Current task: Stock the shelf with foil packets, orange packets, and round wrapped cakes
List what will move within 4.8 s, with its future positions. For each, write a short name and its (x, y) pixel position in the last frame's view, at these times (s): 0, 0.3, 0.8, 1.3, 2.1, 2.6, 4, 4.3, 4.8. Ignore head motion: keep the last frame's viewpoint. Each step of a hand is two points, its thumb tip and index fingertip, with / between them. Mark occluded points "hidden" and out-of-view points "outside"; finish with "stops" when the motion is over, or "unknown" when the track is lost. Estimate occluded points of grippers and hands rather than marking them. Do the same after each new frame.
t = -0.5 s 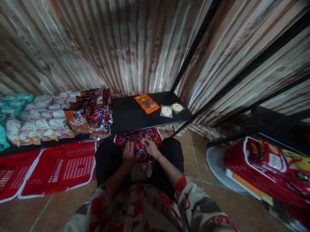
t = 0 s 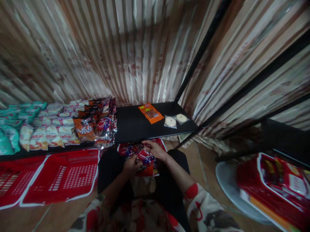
red and silver foil packet: (144, 159) (140, 154) (139, 147) (137, 146) (126, 135) (118, 128) (102, 112) stops
left hand: (141, 163)/(138, 162) (137, 161)/(136, 159) (137, 150)/(136, 150) (133, 149)/(133, 149) (120, 140)/(122, 141) (113, 133)/(112, 129) (104, 121)/(101, 117) (105, 121)/(103, 118) (106, 121)/(104, 116)
right hand: (144, 149)/(142, 144) (142, 144)/(142, 140) (144, 146)/(142, 147) (140, 143)/(141, 145) (126, 136)/(128, 134) (118, 128)/(120, 126) (104, 111)/(107, 107) stops

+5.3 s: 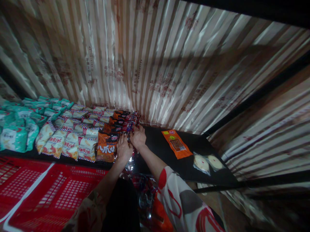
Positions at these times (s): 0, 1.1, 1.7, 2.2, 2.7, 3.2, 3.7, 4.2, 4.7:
left hand: (129, 144)/(127, 136) (133, 142)/(130, 135) (133, 142)/(130, 136) (134, 143)/(130, 136) (133, 143)/(130, 136) (133, 142)/(130, 136) (133, 141)/(130, 134) (134, 142)/(130, 133) (146, 150)/(143, 142)
right hand: (132, 132)/(133, 126) (126, 124)/(130, 119) (125, 126)/(130, 120) (125, 127)/(130, 120) (124, 125)/(126, 119) (124, 126)/(125, 121) (124, 124)/(125, 118) (141, 127)/(140, 125) (151, 145)/(148, 142)

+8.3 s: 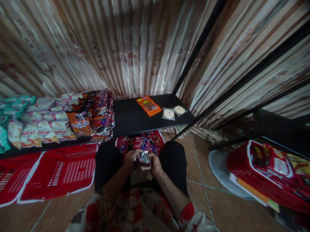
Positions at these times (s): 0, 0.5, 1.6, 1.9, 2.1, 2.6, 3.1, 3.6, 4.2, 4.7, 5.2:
red and silver foil packet: (142, 158) (148, 151) (128, 138) (124, 133) (122, 135) (125, 133) (114, 121) (103, 119) (98, 117) stops
right hand: (148, 156)/(146, 157) (154, 158)/(153, 158) (131, 133)/(133, 131) (126, 128)/(130, 122) (125, 128)/(129, 121) (129, 130)/(130, 129) (115, 120)/(118, 117) (106, 116)/(107, 112) (102, 115)/(103, 110) (103, 116)/(104, 108) (104, 117)/(103, 110)

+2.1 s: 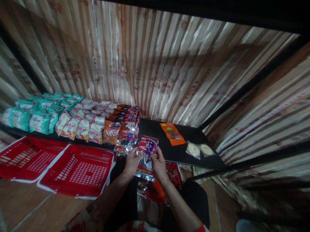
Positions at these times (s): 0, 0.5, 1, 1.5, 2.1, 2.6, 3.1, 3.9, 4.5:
red and silver foil packet: (146, 157) (149, 157) (141, 140) (130, 134) (126, 130) stops
left hand: (144, 152)/(142, 148) (147, 152)/(145, 148) (137, 144)/(133, 137) (130, 143)/(128, 136) (129, 141)/(127, 135) stops
right hand: (152, 152)/(154, 145) (156, 156)/(154, 154) (145, 141)/(146, 137) (135, 132)/(136, 129) (131, 130)/(132, 125) (132, 131)/(133, 124) (132, 133)/(132, 126) (127, 132)/(126, 126) (125, 129)/(124, 126)

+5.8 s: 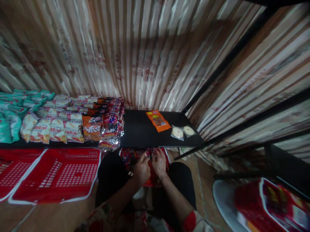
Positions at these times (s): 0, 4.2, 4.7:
red and silver foil packet: hidden (158, 165) (148, 156)
left hand: (146, 165)/(150, 159) (150, 168)/(148, 167) (143, 161)/(140, 162)
right hand: (155, 156)/(153, 150) (163, 166)/(163, 167) (153, 156)/(153, 155)

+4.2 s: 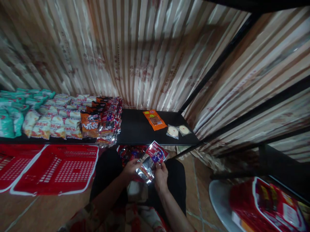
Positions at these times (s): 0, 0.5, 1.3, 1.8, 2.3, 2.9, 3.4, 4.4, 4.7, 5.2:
red and silver foil packet: (152, 161) (142, 152) (135, 142) (125, 137) (115, 135) (110, 133) (110, 132) (107, 127) stops
left hand: (143, 163)/(142, 163) (136, 156)/(135, 158) (129, 145)/(130, 147) (119, 141)/(119, 142) (110, 140)/(110, 141) (105, 137)/(106, 139) (104, 138)/(103, 137) unknown
right hand: (156, 161)/(156, 163) (146, 152)/(147, 151) (138, 142)/(141, 143) (128, 135)/(131, 136) (119, 131)/(120, 132) (116, 126)/(116, 132) (115, 126)/(116, 131) (111, 119)/(113, 124) (112, 119)/(112, 122) (111, 119)/(112, 120)

